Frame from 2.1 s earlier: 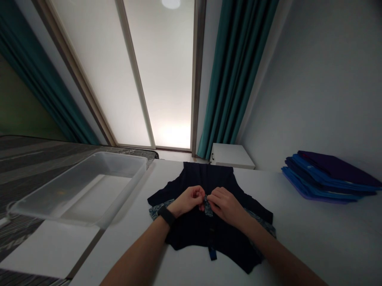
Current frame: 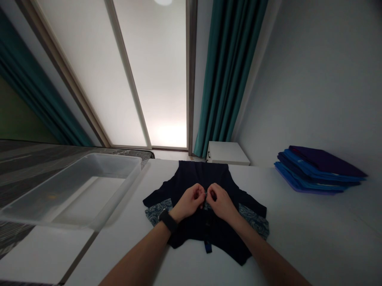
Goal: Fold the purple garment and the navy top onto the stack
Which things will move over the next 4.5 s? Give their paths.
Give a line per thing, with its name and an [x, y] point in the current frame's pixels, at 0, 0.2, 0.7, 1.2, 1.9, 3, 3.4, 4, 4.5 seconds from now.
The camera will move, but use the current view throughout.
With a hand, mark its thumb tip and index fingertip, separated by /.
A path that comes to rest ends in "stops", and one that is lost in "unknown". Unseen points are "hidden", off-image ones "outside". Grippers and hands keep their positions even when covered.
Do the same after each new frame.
left hand: [208, 194]/[204, 196] [208, 194]/[204, 197] [208, 193]/[204, 196] [205, 193]/[203, 196] [205, 197]/[205, 200] [198, 203]/[198, 187] [200, 201]/[203, 186] [207, 203]/[209, 199] [205, 200]/[206, 202]
right hand: [209, 194]/[209, 198] [209, 194]/[207, 196] [208, 194]/[208, 196] [209, 195]/[208, 196] [208, 198]/[210, 199] [215, 202]/[210, 190] [213, 206]/[206, 192] [216, 204]/[210, 201] [212, 201]/[211, 203]

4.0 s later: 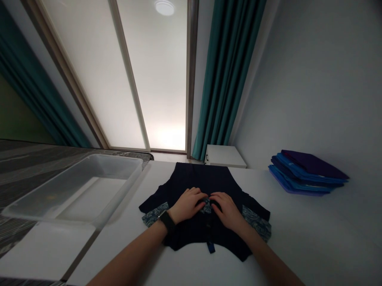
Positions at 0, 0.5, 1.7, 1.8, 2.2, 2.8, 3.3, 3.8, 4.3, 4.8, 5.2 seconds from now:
left hand: [205, 202]/[207, 200] [204, 200]/[204, 202] [198, 201]/[204, 199] [198, 201]/[205, 200] [201, 208]/[202, 207] stops
right hand: [213, 203]/[208, 201] [210, 201]/[209, 203] [213, 200]/[212, 203] [215, 199]/[213, 202] [212, 203]/[209, 206] [210, 209]/[208, 210] [211, 206]/[208, 209] [212, 206]/[209, 207] [212, 206]/[209, 209] [212, 206]/[206, 209] [210, 206]/[205, 210]

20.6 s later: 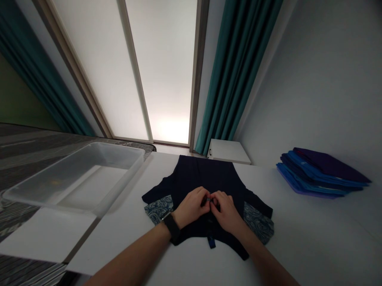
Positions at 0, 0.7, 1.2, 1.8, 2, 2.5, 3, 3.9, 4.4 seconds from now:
left hand: [207, 202]/[209, 202] [210, 201]/[211, 202] [207, 202]/[210, 202] [208, 202]/[210, 202] [207, 203]/[208, 203] [206, 204]/[206, 205] [201, 205]/[201, 204] [202, 209]/[206, 192] [202, 208]/[204, 191]
right hand: [213, 202]/[210, 203] [213, 200]/[211, 203] [213, 200]/[212, 204] [212, 200]/[211, 202] [212, 200]/[210, 202] [210, 202]/[208, 205] [215, 208]/[211, 203] [222, 224]/[207, 216] [209, 207]/[206, 192]

